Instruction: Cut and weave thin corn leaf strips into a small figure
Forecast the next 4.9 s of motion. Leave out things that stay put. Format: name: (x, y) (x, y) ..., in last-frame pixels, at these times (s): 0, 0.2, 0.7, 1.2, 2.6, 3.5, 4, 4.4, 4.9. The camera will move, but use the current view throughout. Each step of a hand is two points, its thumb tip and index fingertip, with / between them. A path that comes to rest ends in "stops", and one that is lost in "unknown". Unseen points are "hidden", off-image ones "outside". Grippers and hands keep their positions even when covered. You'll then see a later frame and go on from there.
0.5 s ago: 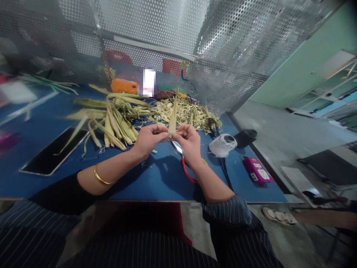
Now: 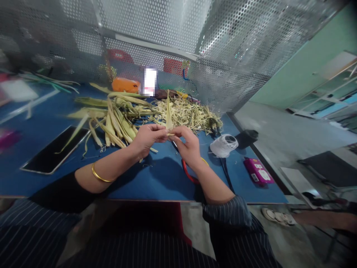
pale green corn leaf strip: (169, 119) (169, 119) (172, 118) (175, 121) (176, 120) (173, 119) (172, 120) (174, 121) (170, 120)
left hand: (173, 132)/(167, 133) (172, 132)/(167, 133) (175, 133)/(170, 132) (177, 138)/(174, 135) (175, 132)/(172, 134) (171, 133)/(169, 133) (173, 132)/(170, 134) (174, 133)/(171, 135) (171, 130)/(167, 134)
right hand: (173, 136)/(171, 136) (174, 134)/(170, 137) (173, 134)/(174, 136) (174, 133)/(180, 129) (177, 133)/(179, 133) (175, 134)/(174, 137) (176, 133)/(175, 135) (175, 134)/(181, 129) (175, 134)/(173, 134)

